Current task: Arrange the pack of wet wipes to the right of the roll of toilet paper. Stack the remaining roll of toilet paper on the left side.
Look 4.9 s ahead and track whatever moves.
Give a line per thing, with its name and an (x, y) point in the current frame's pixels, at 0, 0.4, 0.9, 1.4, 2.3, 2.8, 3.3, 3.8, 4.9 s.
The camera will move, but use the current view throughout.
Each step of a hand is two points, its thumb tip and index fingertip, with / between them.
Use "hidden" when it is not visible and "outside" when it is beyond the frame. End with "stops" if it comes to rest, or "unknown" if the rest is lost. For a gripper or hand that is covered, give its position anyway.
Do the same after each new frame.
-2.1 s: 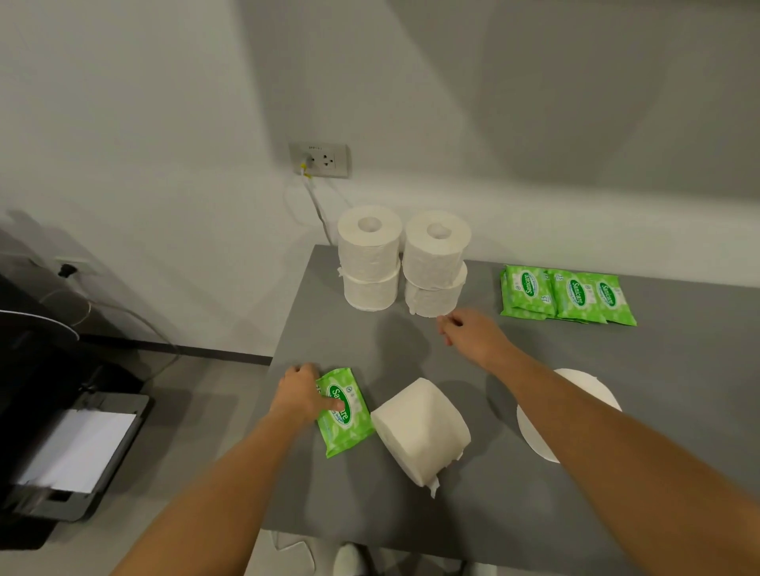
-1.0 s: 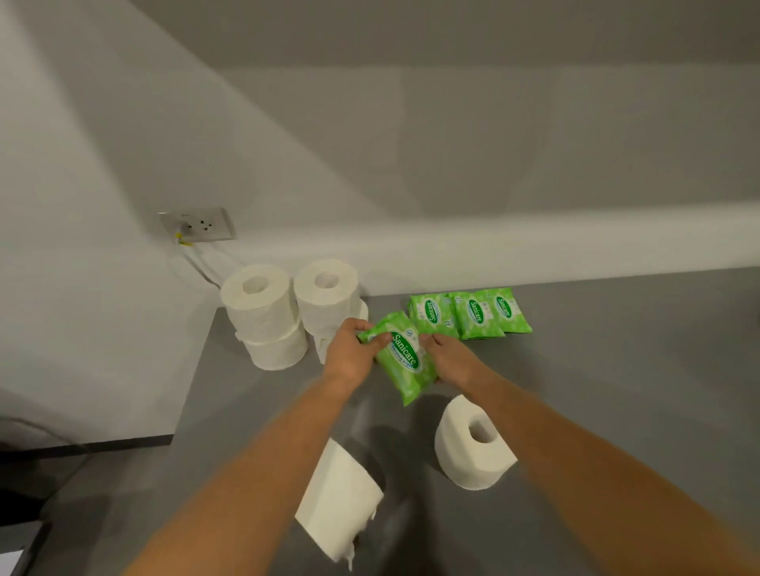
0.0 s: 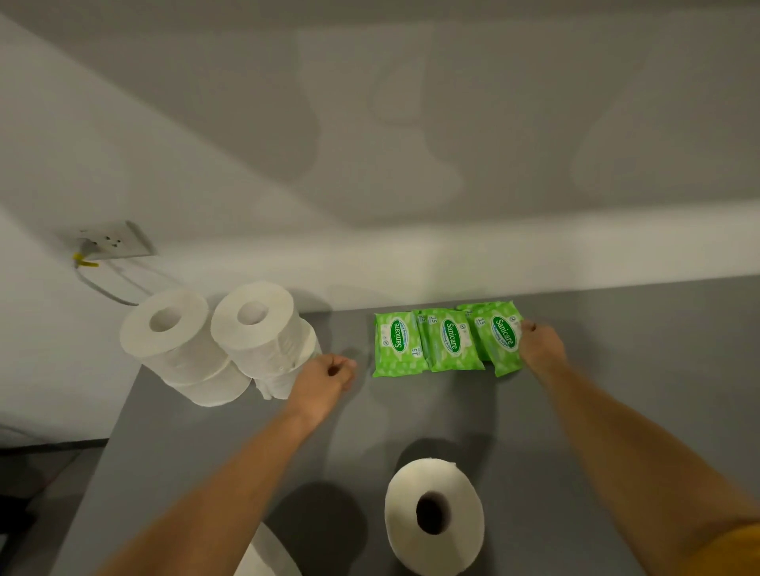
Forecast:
white toilet paper roll: (433, 517) (433, 517) (433, 517) (433, 517) (354, 461) (136, 327) (144, 300) (138, 304) (138, 304)
white toilet paper roll: (266, 556) (266, 556) (266, 556) (266, 556) (266, 556) (266, 556) (266, 556) (266, 556) (256, 512)
left hand: (350, 365)/(353, 373) (346, 369)/(350, 377) (348, 394)/(350, 402) (413, 523)/(388, 462) (358, 519)/(324, 426) (140, 362)/(78, 291) (153, 316)/(97, 273) (138, 368)/(84, 332) (239, 558)/(236, 500)
right hand: (529, 324)/(525, 336) (524, 326)/(518, 337) (502, 334)/(504, 357) (462, 397)/(463, 416) (422, 392)/(427, 408) (365, 383)/(373, 400) (375, 373)/(382, 391) (357, 392)/(362, 405) (324, 437)/(337, 462)

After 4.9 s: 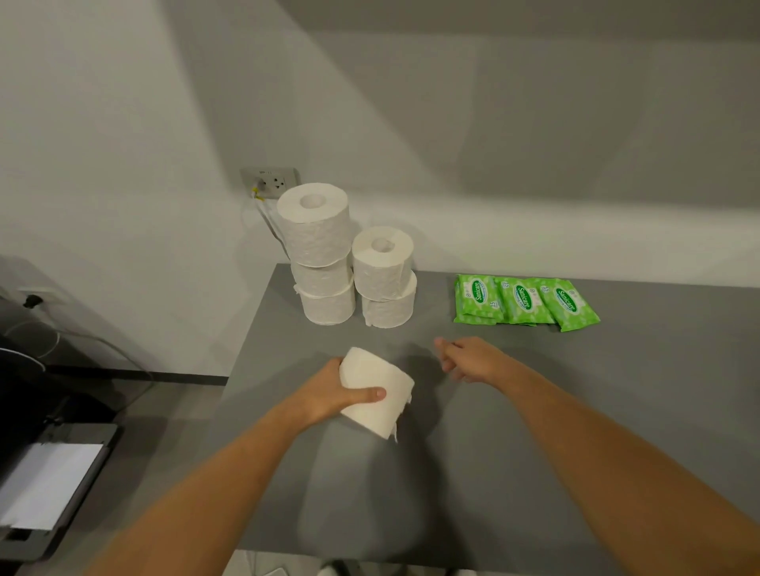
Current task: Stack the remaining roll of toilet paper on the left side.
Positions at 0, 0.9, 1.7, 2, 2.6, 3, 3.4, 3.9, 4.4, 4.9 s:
white toilet paper roll: (375, 391) (407, 313) (392, 212) (388, 215) (391, 219) (391, 220) (390, 219) (385, 218) (384, 220) (391, 223)
left hand: (386, 396)/(370, 372) (387, 301)/(374, 295) (356, 322)/(352, 336) (356, 326)/(353, 340) (350, 321)/(340, 340) (327, 310)/(320, 305) (329, 266)/(285, 233) (335, 249)/(306, 214) (336, 256)/(295, 215) (335, 266)/(301, 224)
right hand: (436, 339)/(440, 364) (408, 290)/(407, 283) (377, 209)/(416, 185) (373, 218)/(410, 187) (386, 237)/(424, 212) (380, 271)/(429, 248) (361, 266)/(419, 223) (356, 257)/(414, 215) (352, 267)/(404, 220) (365, 277)/(406, 232)

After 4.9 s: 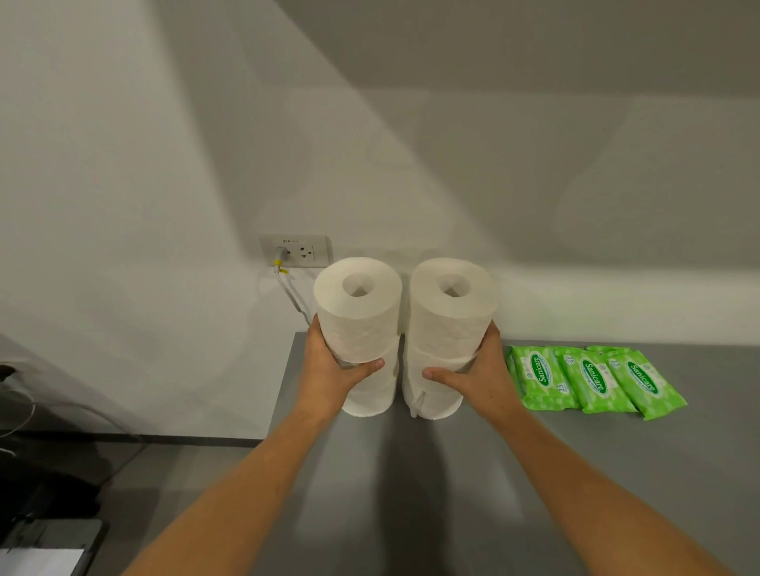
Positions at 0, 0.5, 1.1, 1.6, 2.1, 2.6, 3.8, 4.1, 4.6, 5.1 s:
white toilet paper roll: (359, 306) (369, 311) (393, 341) (396, 340) (399, 330) (402, 292) (399, 271) (392, 272) (357, 271) (347, 271)
white toilet paper roll: (451, 306) (455, 309) (488, 337) (493, 341) (489, 332) (483, 293) (476, 274) (469, 273) (434, 271) (422, 271)
white toilet paper roll: (366, 372) (373, 374) (397, 410) (401, 409) (403, 398) (404, 353) (401, 331) (395, 330) (364, 329) (355, 331)
white toilet paper roll: (438, 371) (443, 372) (474, 406) (477, 412) (474, 398) (468, 352) (463, 330) (456, 330) (426, 329) (414, 331)
white toilet paper roll: (369, 401) (375, 407) (400, 442) (403, 441) (403, 429) (404, 386) (400, 364) (394, 364) (367, 363) (358, 363)
white toilet paper roll: (435, 403) (435, 407) (458, 434) (457, 436) (455, 426) (452, 386) (452, 366) (445, 366) (418, 363) (410, 364)
left hand: (387, 367)/(340, 310) (390, 389)/(358, 335) (421, 435)/(385, 370) (426, 433)/(382, 372) (429, 404)/(388, 350) (429, 358)/(378, 320) (421, 337)/(381, 299) (415, 329)/(374, 298) (382, 328)/(341, 299) (371, 329)/(332, 299)
right hand: (424, 378)/(467, 315) (430, 392)/(459, 344) (457, 422)/(493, 361) (458, 424)/(493, 368) (450, 410)/(493, 357) (448, 363)/(485, 325) (459, 336)/(483, 304) (448, 329)/(473, 302) (412, 327)/(441, 299) (407, 337)/(434, 306)

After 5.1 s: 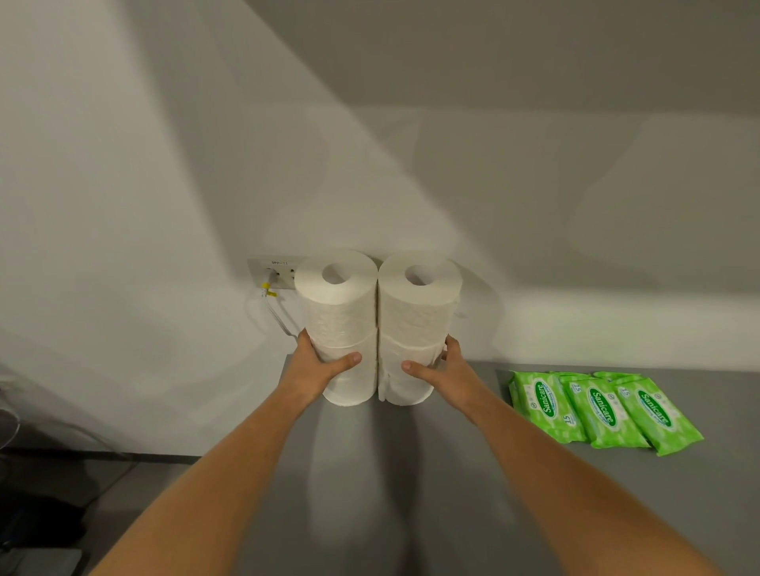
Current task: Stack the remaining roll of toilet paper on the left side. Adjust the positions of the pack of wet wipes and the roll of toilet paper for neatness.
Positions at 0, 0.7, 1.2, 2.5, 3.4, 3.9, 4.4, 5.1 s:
green wet wipes pack: (657, 414) (657, 414) (657, 414) (644, 400) (640, 404) (646, 398) (643, 395) (659, 386)
stack of green wet wipes packs: (603, 411) (603, 411) (603, 411) (615, 407) (626, 401) stops
left hand: (363, 357)/(323, 323) (429, 443)/(416, 465) (593, 452)/(587, 460) (615, 441)/(607, 408) (640, 430)/(610, 390) (654, 399)/(627, 391) (647, 395)/(631, 400) (662, 389)/(655, 395)
right hand: (401, 366)/(431, 330) (527, 413)/(532, 433) (664, 425)/(662, 437) (666, 404)/(664, 415) (665, 415)/(658, 410) (661, 415)/(653, 409) (672, 419)/(656, 411) (695, 406)/(670, 395)

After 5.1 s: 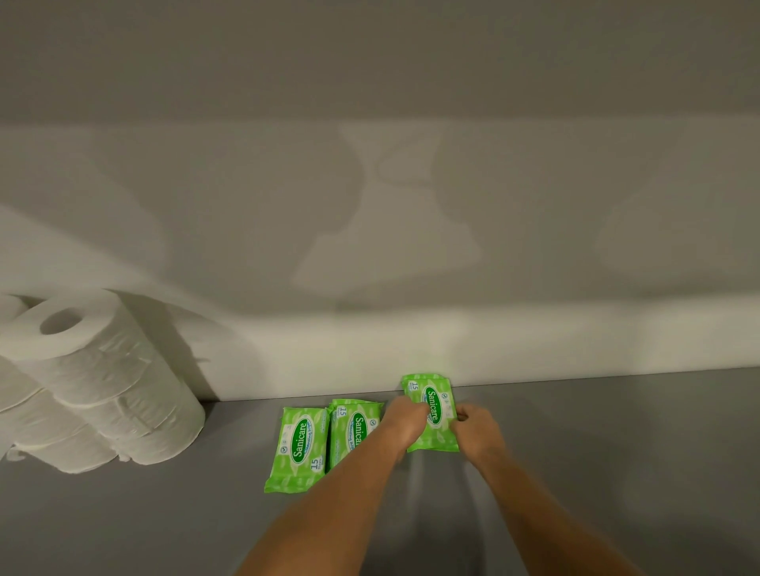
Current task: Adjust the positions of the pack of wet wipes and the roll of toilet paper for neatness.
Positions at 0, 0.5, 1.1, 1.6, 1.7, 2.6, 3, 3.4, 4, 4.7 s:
stack of green wet wipes packs: (354, 430) (354, 430) (355, 437) (359, 436) (365, 435) (370, 410) stops
stack of green wet wipes packs: (299, 448) (299, 448) (299, 448) (299, 448) (299, 448) (299, 448) (299, 448) (299, 448) (297, 446) (311, 421)
left hand: (424, 415)/(425, 421) (381, 412)/(391, 420) (352, 435)/(335, 420) (353, 450)/(348, 446) (355, 447)/(360, 448) (366, 426)/(376, 413) (369, 424)/(378, 411) (347, 417)/(348, 418) (271, 449)/(278, 451) (282, 444)/(301, 433)
right hand: (460, 430)/(443, 419) (450, 424)/(452, 425) (372, 450)/(376, 455) (380, 445)/(377, 448) (384, 446)/(380, 444) (388, 429)/(386, 421) (385, 426)/(387, 419) (387, 410)/(396, 394) (301, 460)/(313, 466) (329, 449)/(330, 436)

